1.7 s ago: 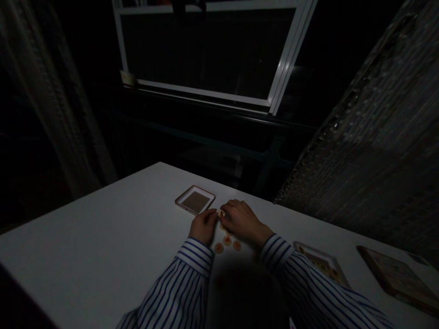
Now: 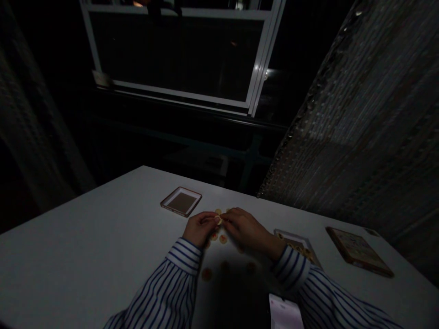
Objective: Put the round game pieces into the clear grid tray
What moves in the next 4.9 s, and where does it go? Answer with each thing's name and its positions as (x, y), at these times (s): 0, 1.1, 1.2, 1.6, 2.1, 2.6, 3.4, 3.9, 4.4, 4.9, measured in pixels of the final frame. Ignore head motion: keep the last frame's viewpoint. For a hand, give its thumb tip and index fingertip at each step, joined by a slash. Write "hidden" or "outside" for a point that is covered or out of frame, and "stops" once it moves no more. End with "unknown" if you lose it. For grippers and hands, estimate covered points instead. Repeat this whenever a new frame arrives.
round wooden game piece with black character: (218, 220) (248, 236) (249, 238) (260, 244) (280, 249) (295, 255) (290, 264) (282, 258) (286, 259) (291, 264)
left hand: (221, 219)/(219, 217) (248, 238)/(248, 232) (250, 239)/(250, 233) (260, 246)/(261, 239) (283, 251)/(281, 243) (297, 255)/(294, 249) (287, 262)/(285, 257) (282, 254)/(275, 249) (287, 258)/(278, 252) (293, 263)/(283, 256)
right hand: (225, 223)/(218, 220) (251, 239)/(248, 235) (253, 241)/(251, 237) (262, 245)/(261, 243) (287, 250)/(281, 248) (302, 261)/(293, 252) (299, 270)/(289, 261) (295, 269)/(288, 261) (296, 268)/(288, 259) (299, 268)/(291, 259)

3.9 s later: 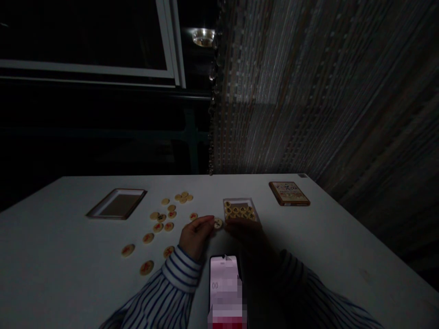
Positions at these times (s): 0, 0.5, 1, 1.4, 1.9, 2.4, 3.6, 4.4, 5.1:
round wooden game piece with black character: (218, 224) (221, 224) (225, 226) (226, 226) (224, 223) (226, 223) (238, 201) hidden hidden
left hand: (216, 221)/(214, 218) (219, 223)/(217, 220) (223, 226)/(220, 222) (225, 227)/(223, 223) (222, 225)/(220, 219) (224, 225)/(223, 220) (225, 232)/(228, 224) stops
right hand: (228, 229)/(224, 224) (228, 228)/(224, 223) (231, 227)/(226, 221) (231, 227)/(227, 221) (230, 227)/(225, 221) (229, 231)/(225, 219) (237, 203)/(237, 201) (237, 203)/(239, 204) (236, 203)/(237, 206)

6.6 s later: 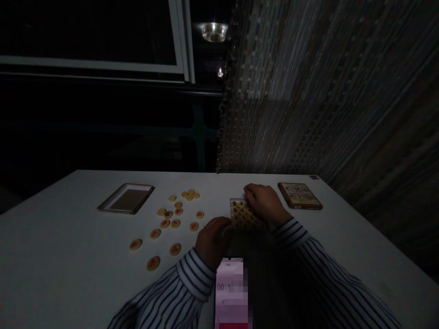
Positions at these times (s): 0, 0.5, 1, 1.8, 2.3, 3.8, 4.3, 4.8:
round wooden game piece with black character: hidden hidden hidden (168, 213) (168, 213) (160, 206) (161, 205) (157, 204)
left hand: (229, 229)/(232, 223) (198, 206)/(196, 200) (157, 200)/(156, 196) (157, 213)/(163, 206) unknown
right hand: (247, 191)/(246, 191) (260, 179)/(256, 181) (248, 187)/(243, 183) (175, 201)/(174, 200) (174, 206)/(171, 204) (165, 204)/(159, 202) (166, 203)/(161, 201) (169, 200)/(164, 200)

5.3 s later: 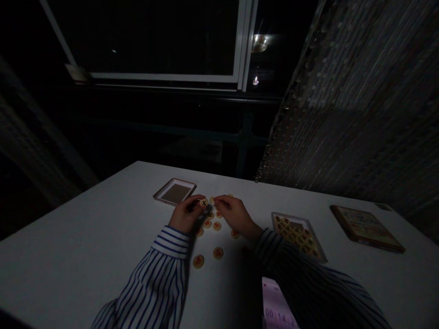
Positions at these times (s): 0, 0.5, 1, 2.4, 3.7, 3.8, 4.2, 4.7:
round wooden game piece with black character: (204, 203) (204, 204) (207, 204) (255, 211) (277, 224) (278, 224) (293, 215) (303, 217)
left hand: (207, 207)/(206, 199) (208, 207)/(207, 199) (211, 208)/(210, 201) (260, 218)/(253, 204) (280, 229)/(273, 222) (280, 229)/(274, 222) (282, 237)/(278, 226) (285, 248)/(283, 233)
right hand: (217, 202)/(212, 201) (220, 198)/(214, 199) (233, 194)/(227, 195) (300, 208)/(287, 203) (282, 232)/(274, 221) (282, 231)/(275, 222) (298, 220)/(290, 212) (307, 222)/(303, 220)

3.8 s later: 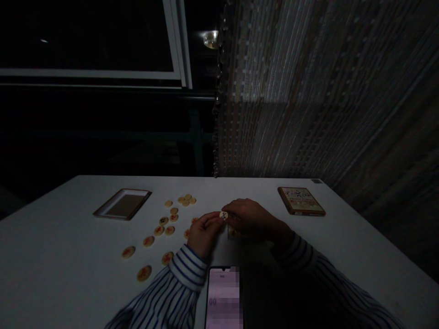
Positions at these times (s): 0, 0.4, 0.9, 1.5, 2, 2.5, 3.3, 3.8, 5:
round wooden game piece with black character: (224, 215) (238, 203) (250, 203) (248, 207) hidden hidden hidden hidden (244, 209)
left hand: (224, 219)/(222, 213) (228, 226)/(226, 217) (233, 236)/(232, 221) (232, 237)/(232, 223) stops
right hand: (226, 221)/(222, 214) (240, 207)/(236, 200) (251, 207)/(251, 205) (250, 209)/(252, 208) (249, 208)/(252, 209) (250, 209)/(253, 210) (250, 209)/(252, 211) (250, 209)/(252, 211) (255, 203)/(256, 205)

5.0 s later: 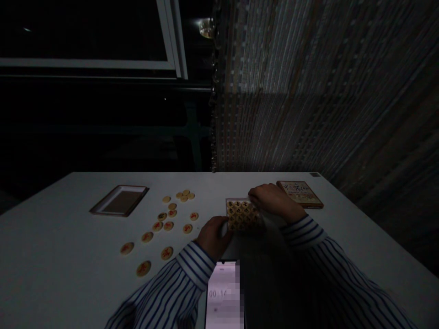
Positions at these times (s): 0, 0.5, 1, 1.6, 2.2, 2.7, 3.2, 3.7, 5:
round wooden game piece with black character: (162, 217) (162, 217) (162, 217) (160, 214) (159, 211) (161, 212) (161, 213) (159, 209) (156, 205)
left hand: (230, 231)/(231, 219) (229, 230)/(230, 218) (221, 223)/(221, 208) (160, 207)/(159, 200) (162, 216)/(162, 206) (163, 217)/(165, 208) (164, 216)/(164, 208) (162, 212)/(162, 202) (161, 208)/(160, 199)
right hand: (254, 197)/(255, 199) (248, 186)/(248, 185) (241, 189)/(237, 180) (239, 188)/(235, 179) (175, 204)/(174, 199) (174, 216)/(171, 212) (175, 218)/(172, 213) (175, 217)/(172, 213) (177, 203)/(173, 198)

